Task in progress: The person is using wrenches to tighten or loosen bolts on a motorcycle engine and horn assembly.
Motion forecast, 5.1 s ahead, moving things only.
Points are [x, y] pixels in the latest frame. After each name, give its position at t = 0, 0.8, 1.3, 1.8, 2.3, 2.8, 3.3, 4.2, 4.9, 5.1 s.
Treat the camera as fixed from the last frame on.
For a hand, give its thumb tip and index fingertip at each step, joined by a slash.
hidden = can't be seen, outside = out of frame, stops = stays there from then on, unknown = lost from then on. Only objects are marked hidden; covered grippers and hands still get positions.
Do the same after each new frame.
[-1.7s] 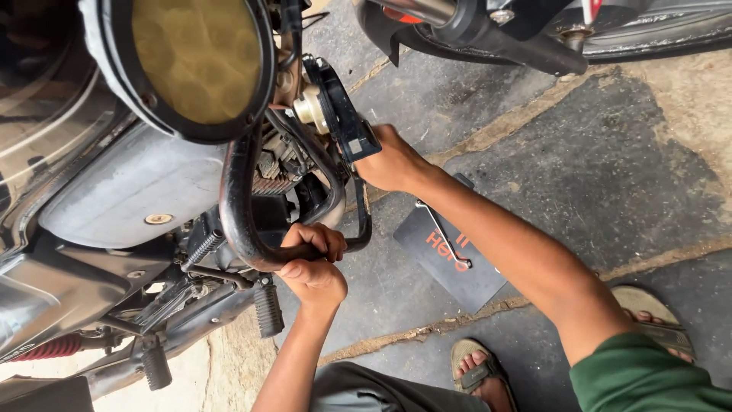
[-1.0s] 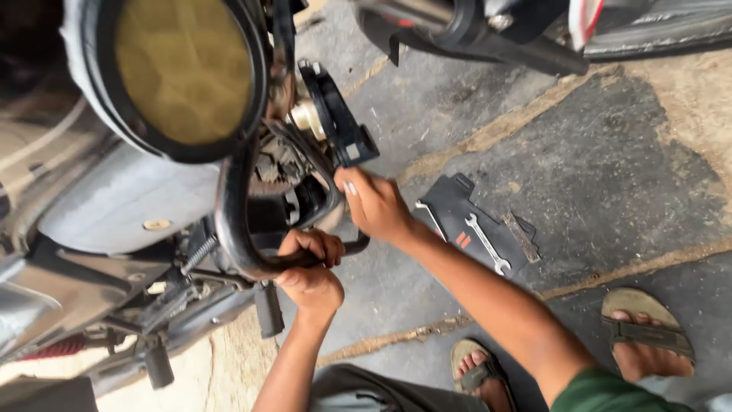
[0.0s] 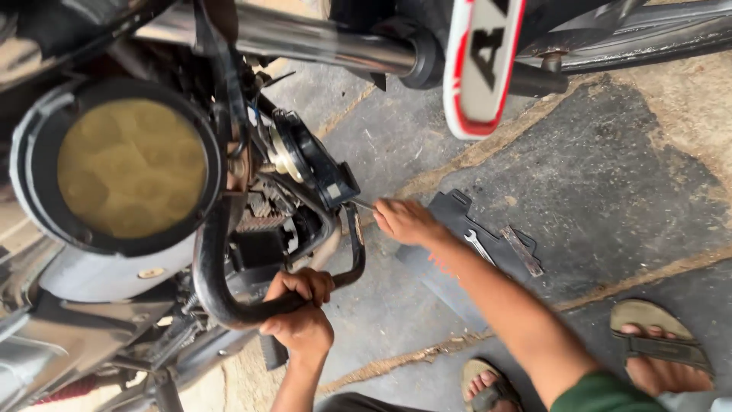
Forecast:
small silver open-end wrench: [365, 205] hidden hidden [349, 207] [394, 190] [358, 195] [351, 197] hidden hidden hidden
left hand: [262, 335]/[305, 296] [267, 333]/[306, 296] [272, 330]/[311, 290] [267, 321]/[307, 285] [275, 322]/[312, 286] [277, 316]/[312, 284] [279, 315]/[313, 283] [284, 331]/[320, 293] [284, 327]/[317, 293] [277, 321]/[311, 290]
right hand: [375, 213]/[377, 206] [350, 153]/[350, 152] [341, 144]/[341, 132] [367, 237]/[369, 235] [395, 204]/[394, 199] [369, 202]/[376, 205] [360, 212]/[368, 217] [332, 148]/[329, 146] [333, 132]/[316, 128] [359, 166]/[351, 183]

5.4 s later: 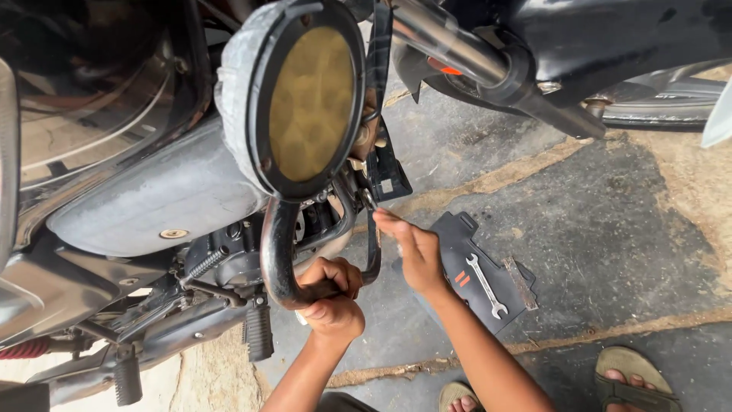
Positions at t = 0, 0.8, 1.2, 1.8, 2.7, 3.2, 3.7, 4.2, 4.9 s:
small silver open-end wrench: [372, 204] [362, 246] [359, 258] [416, 243] [386, 207] [392, 205] [391, 213] [391, 208] [392, 195]
left hand: [314, 316]/[339, 289] [345, 303]/[362, 277] [364, 287]/[374, 271] [349, 308]/[365, 283] [337, 309]/[356, 286] [342, 311]/[358, 283] [338, 316]/[355, 291] [339, 337]/[358, 304] [343, 295]/[360, 280]
right hand: [398, 227]/[380, 221] [408, 265]/[403, 259] [367, 290]/[369, 280] [420, 262]/[420, 250] [393, 235]/[397, 211] [401, 221]/[399, 214] [389, 216]/[402, 224] [381, 131]/[369, 129] [412, 186]/[417, 188]

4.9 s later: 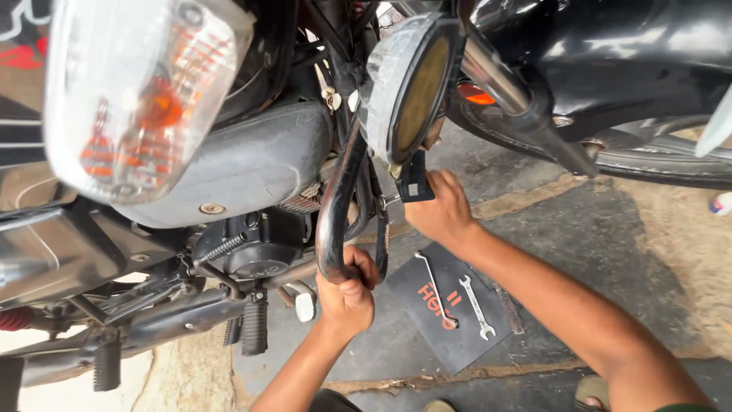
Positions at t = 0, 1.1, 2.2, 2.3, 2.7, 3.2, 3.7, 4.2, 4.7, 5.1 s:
small silver open-end wrench: [392, 199] hidden [396, 216] [393, 221] [394, 215] [395, 206] [397, 197] [400, 218] [398, 205] [396, 191]
left hand: [354, 289]/[364, 278] [369, 300]/[375, 293] [343, 299]/[360, 279] [339, 304]/[358, 281] [340, 312]/[359, 288] [348, 325]/[365, 298] [351, 304]/[365, 288] [349, 294]/[364, 278] [354, 295]/[366, 284] [357, 286]/[370, 279]
right hand: [412, 192]/[416, 193] [402, 208]/[398, 192] [405, 233]/[421, 242] [404, 239]/[418, 250] [389, 206]/[394, 202] [401, 160]/[397, 151] [417, 188]/[417, 186] [406, 233]/[416, 242] [387, 167]/[392, 168] [411, 181]/[416, 182]

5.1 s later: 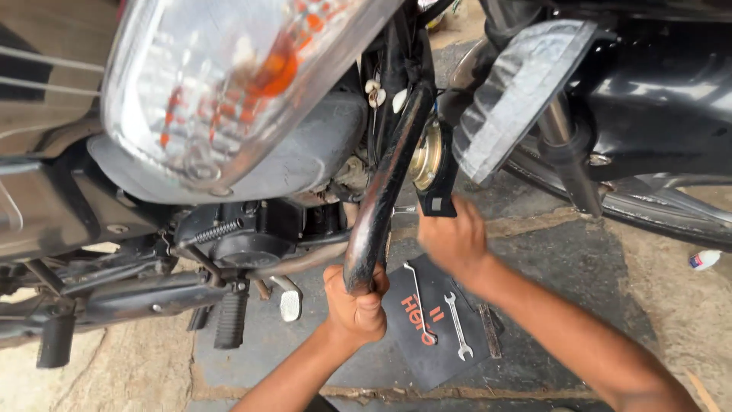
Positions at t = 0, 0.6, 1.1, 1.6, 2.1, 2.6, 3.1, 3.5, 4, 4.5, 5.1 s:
small silver open-end wrench: [405, 209] [383, 226] [385, 200] [391, 236] [391, 197] [393, 236] [400, 196] [443, 193] [511, 188] [511, 188] [492, 185]
left hand: [376, 300]/[374, 294] [361, 312]/[367, 291] [364, 321]/[365, 300] [374, 305]/[373, 293] [375, 309]/[374, 299] [378, 303]/[376, 294] [392, 302]/[386, 295] [390, 303]/[385, 295] [376, 324]/[376, 302] [352, 321]/[366, 299] [353, 319]/[368, 303]
right hand: [422, 202]/[426, 205] [388, 235]/[394, 246] [410, 164]/[414, 163] [394, 256]/[403, 264] [400, 200]/[406, 186] [396, 261]/[408, 269] [422, 170]/[421, 163] [421, 232]/[426, 223] [387, 209]/[392, 229] [393, 204]/[393, 212] [473, 219]/[482, 206]

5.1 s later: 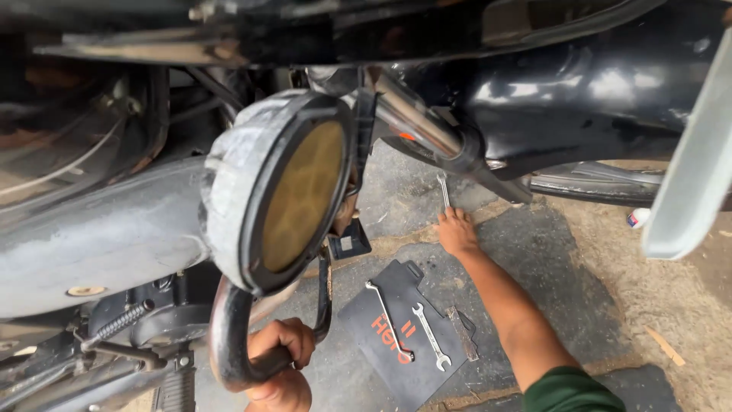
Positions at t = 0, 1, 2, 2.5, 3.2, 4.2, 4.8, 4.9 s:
small silver open-end wrench: [445, 193] [387, 265] hidden hidden [376, 258] hidden hidden hidden
left hand: [250, 391]/[293, 357] [306, 386]/[318, 367] [294, 399]/[309, 372] [294, 394]/[313, 365] [279, 374]/[300, 340] [281, 372]/[298, 338] [297, 379]/[315, 340] [298, 376]/[314, 339]
right hand: [434, 230]/[442, 215] [379, 261]/[378, 256] [353, 274]/[350, 260] [375, 231]/[371, 227] [386, 265]/[386, 264] [331, 234]/[331, 237] stops

